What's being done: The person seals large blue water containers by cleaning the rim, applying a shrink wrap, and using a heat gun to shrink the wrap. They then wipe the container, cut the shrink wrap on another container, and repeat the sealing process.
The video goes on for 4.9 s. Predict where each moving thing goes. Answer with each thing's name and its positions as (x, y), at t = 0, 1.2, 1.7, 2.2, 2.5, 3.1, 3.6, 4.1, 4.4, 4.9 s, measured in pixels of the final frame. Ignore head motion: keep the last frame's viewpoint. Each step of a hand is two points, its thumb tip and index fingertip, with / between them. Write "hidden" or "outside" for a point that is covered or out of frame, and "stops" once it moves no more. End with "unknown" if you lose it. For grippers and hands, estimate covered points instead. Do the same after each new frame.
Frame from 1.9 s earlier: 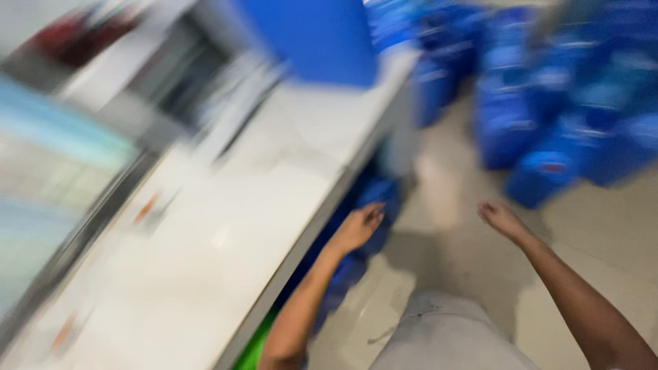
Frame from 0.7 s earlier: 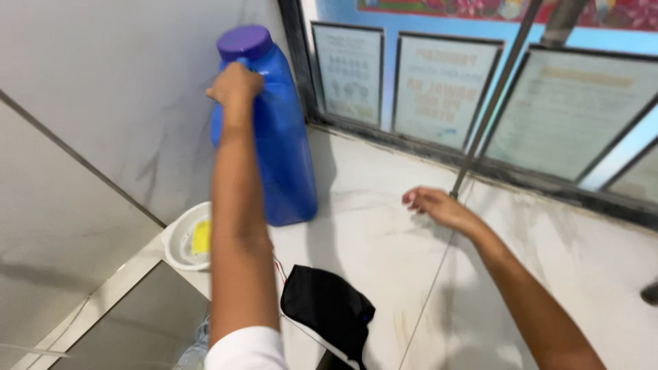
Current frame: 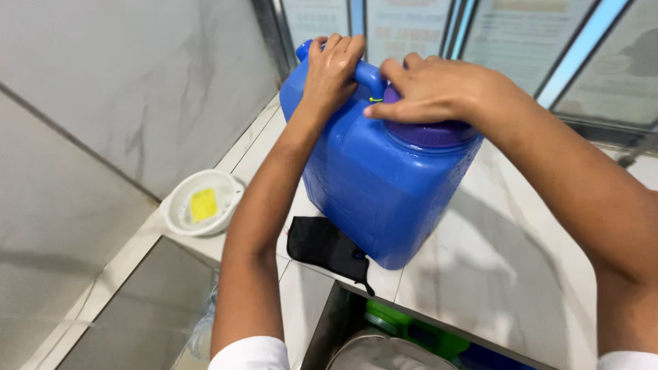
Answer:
large blue water container: (380, 170) (407, 155) (406, 152) (412, 144) (343, 197) (137, 354) outside outside outside outside
purple screw cap: (432, 123) (541, 69) (474, 176) (476, 201) (489, 205) hidden hidden hidden hidden hidden
red and white toothbrush: (281, 217) (281, 217) (281, 217) (281, 217) (281, 217) (271, 210) (31, 364) outside outside outside
left hand: (351, 73)/(357, 52) (385, 64)/(394, 43) (329, 105)/(346, 64) (379, 35)/(384, 52) unknown
right hand: (379, 124)/(389, 79) (559, 61)/(524, 25) (500, 170)/(471, 159) (503, 187)/(492, 181) (426, 168)/(427, 165) (270, 209)/(284, 204) (133, 236)/(121, 226) (46, 301)/(55, 286) (27, 314)/(23, 313) (56, 288)/(53, 289)

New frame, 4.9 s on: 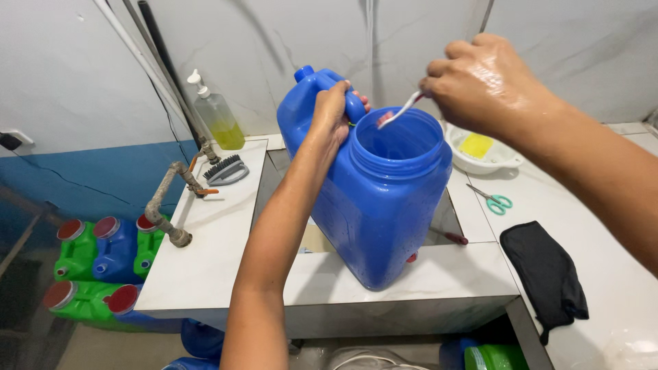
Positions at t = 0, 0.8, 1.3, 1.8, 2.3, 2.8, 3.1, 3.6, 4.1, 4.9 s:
large blue water container: (370, 187) (371, 185) (373, 186) (368, 186) (368, 186) (369, 184) (360, 184) (282, 131) (277, 175) (304, 155)
red and white toothbrush: (408, 104) (402, 113) (393, 106) (382, 108) (398, 102) (394, 101) (394, 92) (510, 204) (529, 222) (529, 222)
left hand: (347, 82)/(354, 90) (348, 80)/(355, 89) (349, 81)/(356, 90) (346, 82)/(353, 89) (345, 82)/(351, 89) (348, 78)/(355, 86) (331, 76)/(337, 84) (311, 46)/(306, 48) (362, 149)/(357, 144) (377, 173)/(376, 168)
right hand: (444, 94)/(439, 94) (429, 105)/(428, 105) (421, 86)/(419, 90) (409, 93)/(414, 92) (417, 90)/(418, 86) (419, 83)/(421, 82) (424, 84)/(427, 78) (510, 191)/(517, 185) (356, 131)/(343, 133) (383, 154)/(373, 156)

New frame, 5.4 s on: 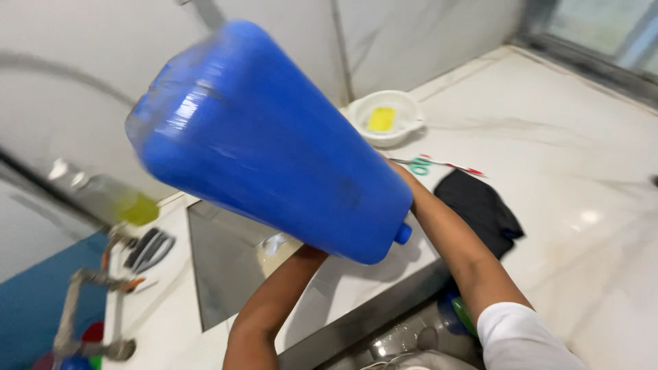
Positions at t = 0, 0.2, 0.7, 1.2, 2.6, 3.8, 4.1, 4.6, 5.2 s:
large blue water container: (278, 149) (300, 85) (633, 149) outside outside stops
left hand: (362, 195)/(364, 189) (455, 167)/(459, 161) outside outside outside outside outside outside outside
right hand: (354, 156)/(343, 161) (458, 148)/(445, 150) outside outside outside outside outside outside outside

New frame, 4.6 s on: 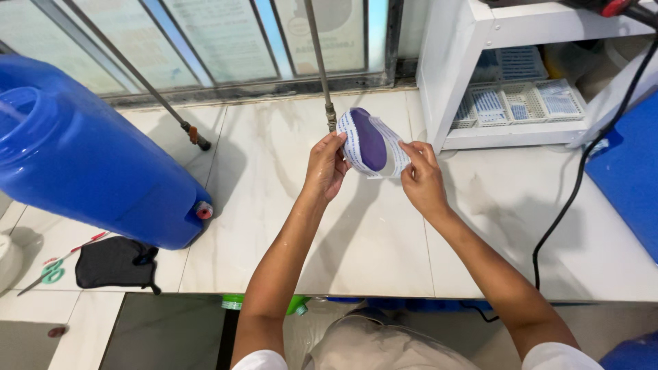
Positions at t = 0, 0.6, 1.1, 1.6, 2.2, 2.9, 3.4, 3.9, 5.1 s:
purple screw cap: (368, 144) (432, 157) (435, 157) (396, 143) (356, 129) (317, 121) (296, 119) (292, 111) (291, 142)
large printed shrink band: (372, 144) (424, 153) (427, 154) (395, 135) (360, 125) (318, 115) (296, 112) (294, 109) (276, 140)
red and black heat gun: (607, 6) (607, 6) (607, 6) outside outside (434, 164) (407, 179) (411, 181) (416, 151)
left hand: (343, 134)/(352, 132) (413, 151)/(424, 152) (419, 151)/(432, 148) (389, 125)/(395, 129) (354, 116)/(361, 113) (307, 104)/(311, 101) (283, 103)/(285, 103) (272, 98)/(278, 98) (263, 138)/(268, 134)
right hand: (409, 168)/(400, 143) (449, 157)/(458, 132) (447, 156)/(444, 133) (534, 2)/outside outside (421, 195)/(417, 186) (399, 209)/(398, 198) (404, 210)/(401, 201) (419, 177)/(405, 178)

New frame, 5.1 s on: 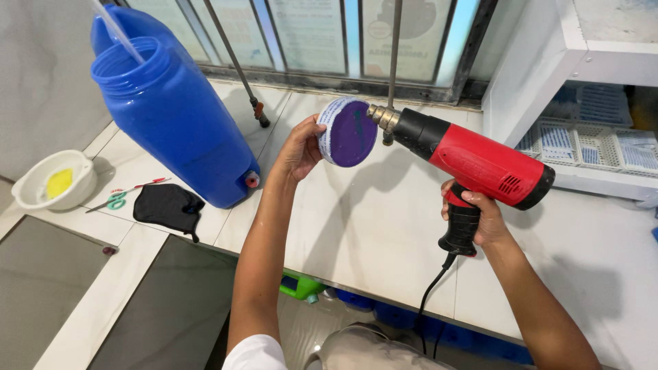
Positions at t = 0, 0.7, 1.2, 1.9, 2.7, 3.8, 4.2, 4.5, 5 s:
purple screw cap: (349, 133) (323, 120) (314, 122) (298, 106) (335, 113) (282, 172) (288, 173) stops
large printed shrink band: (334, 128) (318, 122) (312, 113) (304, 102) (343, 115) (279, 174) (291, 182) stops
red and black heat gun: (473, 162) (445, 179) (434, 183) (446, 175) (471, 165) (596, 153) outside outside outside
left hand: (324, 124)/(328, 121) (297, 115)/(311, 114) (289, 120)/(308, 111) (328, 119)/(321, 114) (334, 146)/(334, 134) (309, 174)/(305, 164) (549, 170)/(548, 169) (564, 158)/(563, 153) (593, 137)/(605, 125)
right hand: (465, 194)/(449, 193) (438, 213)/(430, 204) (421, 215)/(421, 204) (433, 209)/(430, 198) (460, 197)/(453, 183) (571, 202)/(547, 186) outside outside outside

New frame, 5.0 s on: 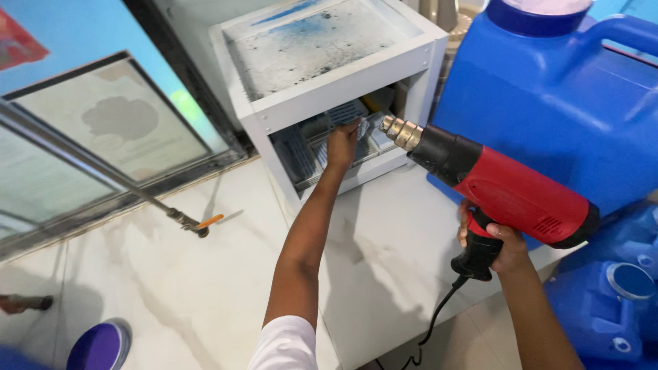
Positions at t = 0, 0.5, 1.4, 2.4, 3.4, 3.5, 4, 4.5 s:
red and black heat gun: (499, 187) (404, 170) (490, 194) (240, 178) outside outside outside outside
small printed shrink sleeve: (362, 128) (319, 174) (369, 144) (73, 322) outside outside outside outside
left hand: (358, 129)/(359, 117) (315, 182)/(307, 176) (366, 138)/(365, 141) (59, 330)/(65, 330) outside outside outside outside
right hand: (492, 229)/(467, 206) (411, 216)/(378, 198) (483, 241)/(452, 212) (268, 221)/(251, 221) outside outside outside outside

